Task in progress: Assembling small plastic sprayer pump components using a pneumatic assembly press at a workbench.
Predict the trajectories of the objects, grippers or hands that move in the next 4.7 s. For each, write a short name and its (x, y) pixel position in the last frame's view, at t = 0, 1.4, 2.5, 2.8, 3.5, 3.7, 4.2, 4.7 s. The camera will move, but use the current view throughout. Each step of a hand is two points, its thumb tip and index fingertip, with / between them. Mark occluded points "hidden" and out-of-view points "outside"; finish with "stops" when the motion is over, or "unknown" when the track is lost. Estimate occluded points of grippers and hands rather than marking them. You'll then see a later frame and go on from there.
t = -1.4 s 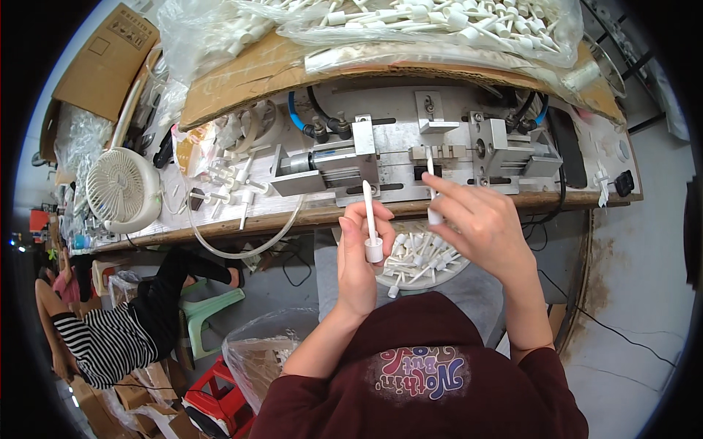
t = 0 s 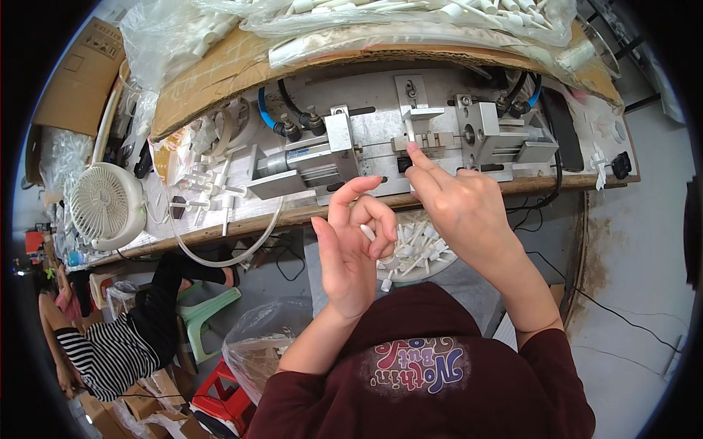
white plastic pump stem: (368, 232) (410, 134) hidden hidden hidden hidden hidden hidden
white plastic pump stem: hidden hidden hidden hidden hidden hidden outside (422, 180)
left hand: (302, 217)/(373, 177) (421, 252)/(400, 203) (397, 271)/(377, 235) (405, 269)/(392, 233) (414, 273)/(402, 233) (411, 273)/(395, 232) (414, 268)/(404, 231) (413, 228)/(422, 199)
right hand: (426, 191)/(421, 175) (426, 193)/(431, 187) (383, 7)/outside (384, 8)/outside outside (394, 10)/outside outside (423, 162)/(423, 166)

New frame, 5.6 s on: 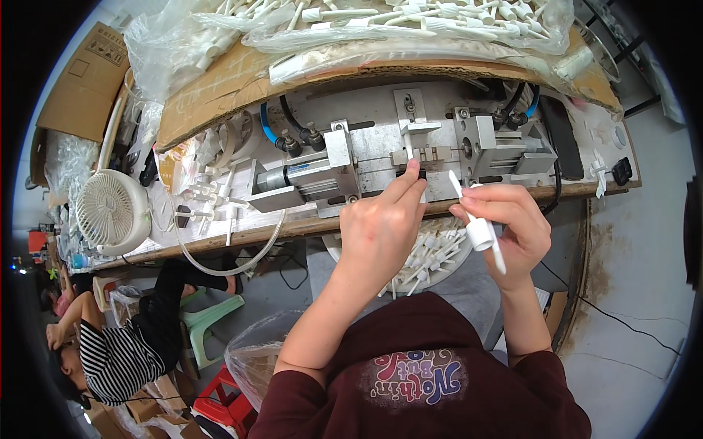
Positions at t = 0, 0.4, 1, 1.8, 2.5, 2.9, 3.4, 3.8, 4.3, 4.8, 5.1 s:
white plastic pump stem: (410, 153) (411, 168) hidden hidden hidden hidden hidden hidden hidden hidden hidden
white plastic pump stem: (468, 211) (462, 222) (410, 156) (410, 150) hidden hidden hidden hidden hidden hidden hidden
white plastic pump stem: (495, 248) (474, 250) (502, 207) (480, 181) (413, 163) (413, 152) (409, 150) (418, 262) hidden hidden hidden
white plastic pump stem: hidden hidden hidden hidden hidden hidden (368, 67) (409, 162) (411, 150) (414, 171) (426, 230)
left hand: (419, 205)/(419, 185) (453, 269)/(452, 239) (414, 212)/(417, 191) (414, 205)/(418, 184) (357, 26)/(338, 4) (353, 32)/(317, 26) (398, 115)/(390, 79) (409, 213)/(415, 192) (414, 204)/(417, 185) (420, 221)/(419, 198) (422, 268)/(425, 248)
right hand: (453, 215)/(464, 200) (461, 234)/(465, 213) (486, 205)/(481, 195) (483, 221)/(478, 189) (419, 207)/(422, 195) (429, 201)/(430, 198) (422, 205)/(424, 197) (420, 272)/(422, 255) (424, 282)/(422, 267) (490, 72)/(491, 61) (456, 26)/(432, 2)

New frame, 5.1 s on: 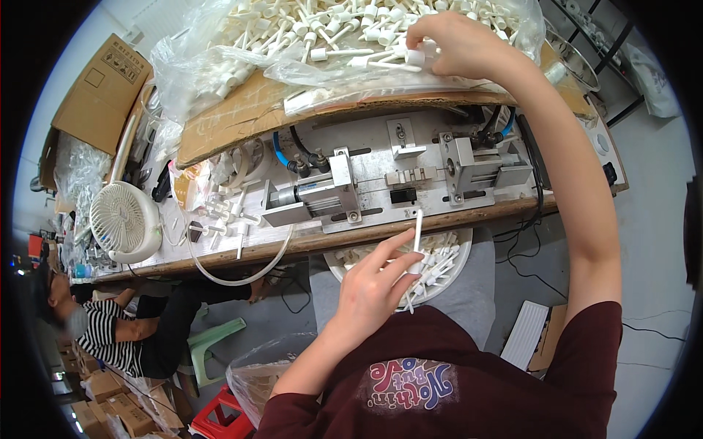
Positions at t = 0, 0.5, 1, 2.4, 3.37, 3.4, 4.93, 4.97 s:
white plastic pump stem: (416, 57) (434, 9) (399, 175) (401, 171) hidden hidden hidden hidden
white plastic pump stem: hidden hidden (445, 235) (458, 217) (419, 207) (409, 199) (400, 177) (400, 176)
white plastic pump stem: hidden hidden hidden (489, 213) (507, 193) (505, 195) (494, 204) (494, 204)
left hand: (415, 276)/(417, 258) (415, 295)/(417, 277) (421, 243)/(395, 195) (408, 222)/(408, 201) (421, 246)/(421, 221) (417, 239)/(414, 214) (409, 221)/(410, 203) (409, 220)/(410, 202)
right hand: (438, 60)/(417, 39) (418, 22)/(439, 23) (420, 205)/(406, 175) (463, 217)/(466, 208) (490, 191)/(486, 174) (487, 192)/(485, 174) (471, 212)/(477, 179) (472, 212)/(479, 178)

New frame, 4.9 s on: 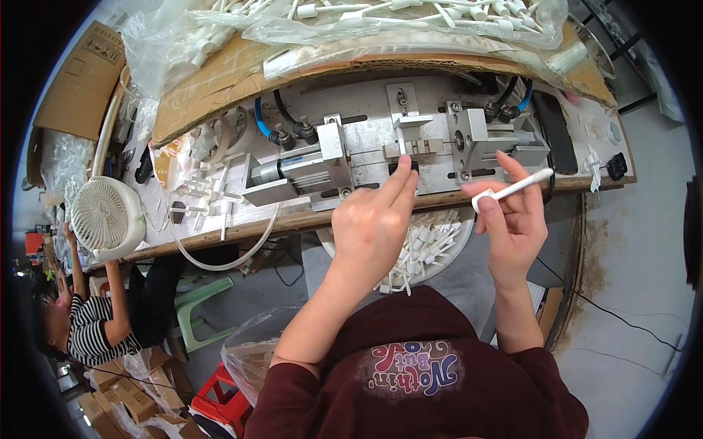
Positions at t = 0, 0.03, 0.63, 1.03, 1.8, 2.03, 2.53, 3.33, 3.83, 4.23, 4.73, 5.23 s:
white plastic pump stem: (402, 149) (403, 148) (404, 167) hidden hidden hidden hidden hidden hidden hidden hidden hidden
white plastic pump stem: (511, 190) (511, 190) (470, 175) (404, 159) (407, 172) (393, 220) hidden hidden hidden hidden hidden hidden
white plastic pump stem: hidden hidden hidden hidden (351, 66) (388, 141) (403, 145) (406, 163) hidden hidden hidden hidden
white plastic pump stem: hidden hidden hidden hidden (386, 15) (386, 15) outside (444, 129) (402, 147) (400, 143) hidden hidden
white plastic pump stem: hidden hidden hidden hidden hidden hidden hidden hidden hidden hidden (352, 19) (405, 164)
white plastic pump stem: hidden hidden hidden hidden hidden hidden hidden hidden hidden hidden (430, 4) (416, 13)
left hand: (410, 200)/(413, 179) (410, 198)/(413, 178) (414, 179)/(409, 147) (368, 10)/outside (382, 96)/(359, 67) (397, 187)/(398, 154) (409, 198)/(411, 178) (412, 214)/(412, 194) (409, 270)/(407, 246) (327, 2)/outside (362, 47)/(353, 17) (406, 211)/(408, 189)
right hand: (483, 195)/(492, 158) (484, 196)/(494, 157) (469, 219)/(475, 178) (421, 209)/(415, 189) (411, 161)/(420, 143) (422, 19)/(421, 2) (401, 5)/outside (451, 170)/(452, 143) (420, 202)/(421, 191) (414, 198)/(415, 187) (448, 0)/outside (431, 2)/outside

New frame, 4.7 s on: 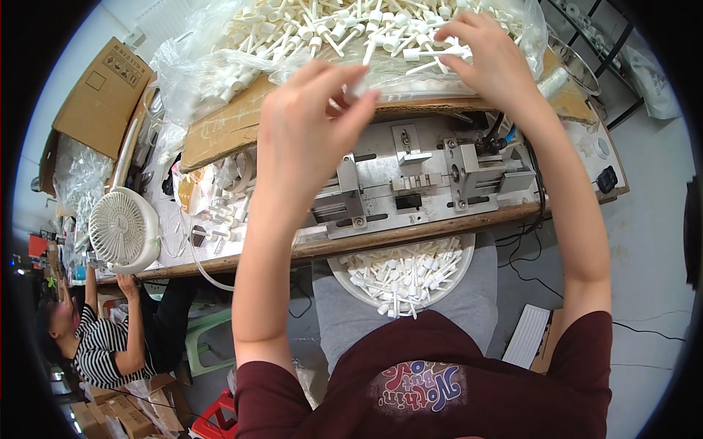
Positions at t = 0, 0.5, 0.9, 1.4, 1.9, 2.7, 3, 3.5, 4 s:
white plastic pump stem: (361, 72) (407, 196) (405, 181) (408, 191) hidden hidden hidden hidden hidden
white plastic pump stem: (424, 54) (412, 59) (418, 43) (428, 230) (407, 184) (419, 271) hidden hidden hidden
white plastic pump stem: hidden hidden (443, 57) (447, 217) (469, 201) (412, 205) (405, 178) (414, 208) hidden
left hand: (370, 99)/(363, 72) (409, 237)/(411, 218) (413, 228)/(415, 208) (431, 252)/(423, 216) (412, 228)/(413, 210) (418, 287)/(418, 266) (415, 298)/(415, 283) (338, 266)/(325, 259) (343, 265)/(325, 252)
right hand: (439, 49)/(445, 41) (425, 49)/(425, 36) (438, 69)/(426, 48) (442, 215)/(434, 192) (444, 225)/(458, 174) (427, 235)/(430, 224) (420, 227)/(421, 219) (427, 301)/(412, 288) (392, 311)/(387, 307)

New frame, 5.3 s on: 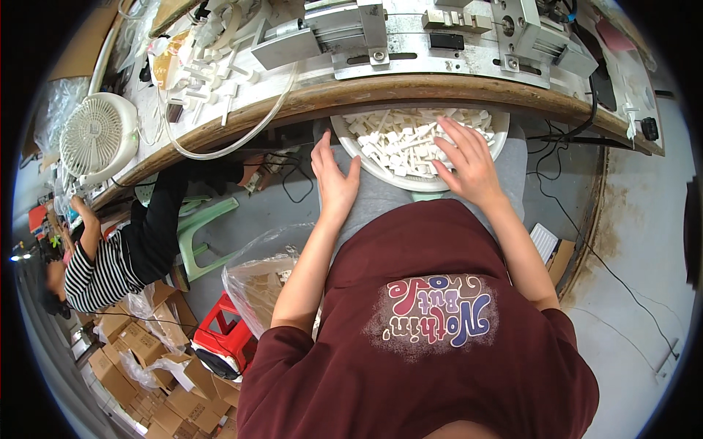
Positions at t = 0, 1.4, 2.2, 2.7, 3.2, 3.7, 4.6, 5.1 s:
white plastic pump stem: hidden hidden (445, 23) (445, 23) (446, 22) (461, 122) hidden hidden
white plastic pump stem: hidden hidden outside hidden outside (447, 51) (439, 79) hidden
round white tray of pump parts: (418, 145) (448, 133) stops
left hand: (357, 161)/(327, 132) (421, 111)/(428, 66) (446, 78)/(452, 54) (449, 78)/(454, 57) (448, 76)/(454, 56) (448, 163)/(458, 145) (449, 188)/(462, 139) (444, 194)/(463, 153)

